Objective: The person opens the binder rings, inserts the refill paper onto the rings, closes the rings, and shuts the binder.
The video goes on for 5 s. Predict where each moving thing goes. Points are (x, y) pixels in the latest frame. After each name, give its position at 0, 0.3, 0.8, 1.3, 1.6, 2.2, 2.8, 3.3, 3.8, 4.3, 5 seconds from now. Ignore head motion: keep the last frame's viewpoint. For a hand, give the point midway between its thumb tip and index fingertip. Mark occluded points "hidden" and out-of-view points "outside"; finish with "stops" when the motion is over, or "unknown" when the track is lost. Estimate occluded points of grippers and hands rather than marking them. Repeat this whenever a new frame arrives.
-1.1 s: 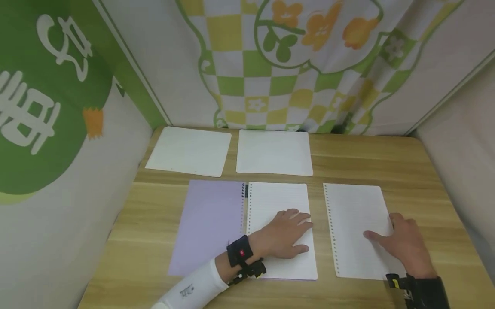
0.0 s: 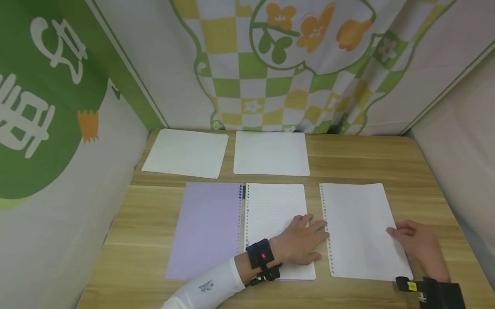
white punched refill sheet: (361, 230) (363, 231) (353, 226) (318, 230) (299, 231) (274, 229) (269, 229) (267, 229) (265, 232) (261, 232) (266, 227)
left hand: (317, 243) (317, 240) (308, 220) (280, 215) (263, 216) (241, 214) (243, 211) (242, 220) (243, 241) (243, 249) (253, 236)
right hand: (382, 225) (385, 224) (367, 226) (338, 225) (321, 220) (299, 219) (296, 219) (295, 219) (296, 219) (296, 222) (309, 218)

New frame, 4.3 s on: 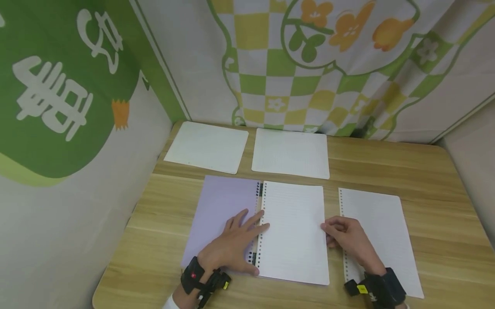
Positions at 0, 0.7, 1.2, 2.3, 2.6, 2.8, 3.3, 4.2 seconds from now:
white punched refill sheet: (293, 232) (305, 227) (305, 227) (305, 227) (305, 227) (305, 227) (305, 227) hidden
white punched refill sheet: (379, 239) (379, 239) (379, 239) (396, 246) (401, 247) (398, 244) (355, 236) (293, 233)
left hand: (258, 246) (269, 235) (313, 239) (332, 263) (330, 248) (324, 233) (304, 225) (257, 224)
right hand: (313, 224) (327, 221) (371, 222) (399, 234) (397, 236) (393, 236) (362, 230) (316, 228)

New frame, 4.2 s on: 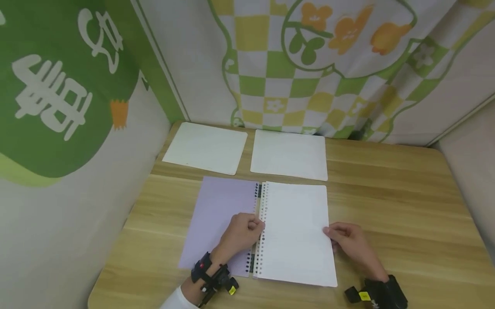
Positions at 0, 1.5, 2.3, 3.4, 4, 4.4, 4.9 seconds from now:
white punched refill sheet: (289, 154) (289, 154) (289, 154) (289, 154) (289, 154) (295, 156) (316, 160)
left hand: (256, 225) (260, 208) (258, 229) (259, 248) (264, 176) (274, 178) (294, 183)
right hand: (315, 228) (310, 226) (310, 227) (313, 207) (305, 165) (310, 172) (329, 176)

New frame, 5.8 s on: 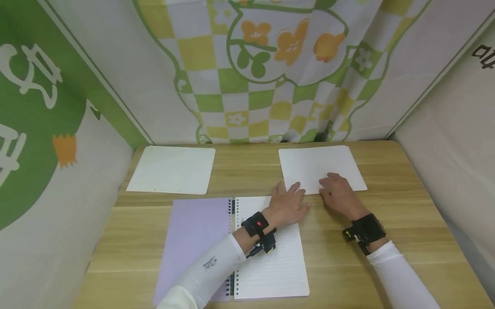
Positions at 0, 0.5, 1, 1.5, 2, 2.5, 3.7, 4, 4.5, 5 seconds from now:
white punched refill sheet: (321, 169) (331, 179) (342, 196) (348, 205) (343, 213) (345, 219) (349, 229) (351, 228) (357, 223) (313, 231)
left hand: (299, 196) (300, 196) (307, 217) (323, 245) (303, 284) (303, 279) (315, 270) (316, 268) (314, 248) (273, 229)
right hand: (312, 184) (330, 190) (342, 199) (339, 202) (333, 214) (334, 220) (366, 215) (369, 221) (375, 220) (329, 224)

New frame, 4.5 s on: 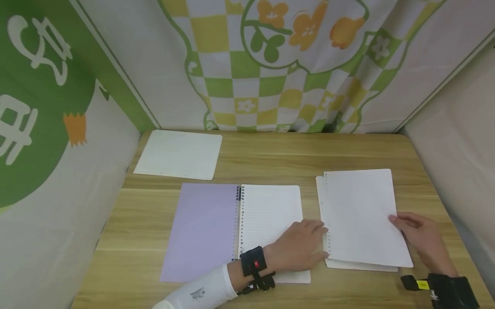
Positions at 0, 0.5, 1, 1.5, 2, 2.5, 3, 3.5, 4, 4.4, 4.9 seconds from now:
white punched refill sheet: (363, 216) (318, 222) (280, 224) (273, 227) stops
left hand: (318, 238) (278, 218) (241, 213) (239, 206) (240, 210) (240, 210) (241, 208) (242, 229) (241, 248) unknown
right hand: (381, 214) (334, 216) (295, 217) (289, 220) (290, 221) (290, 224) (290, 224) (290, 225) stops

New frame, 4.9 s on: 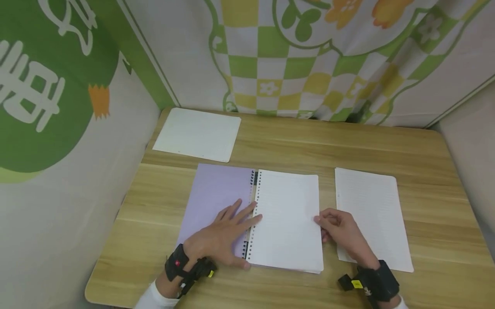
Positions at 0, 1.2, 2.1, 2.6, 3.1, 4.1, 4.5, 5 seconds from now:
white punched refill sheet: (372, 217) (372, 217) (372, 217) (372, 217) (378, 220) (332, 215) (308, 217) (292, 220)
left hand: (249, 238) (252, 235) (296, 221) (332, 243) (331, 242) (292, 202) (268, 208) (254, 215)
right hand: (307, 219) (308, 218) (380, 211) (387, 218) (399, 221) (349, 218) (325, 213) (311, 216)

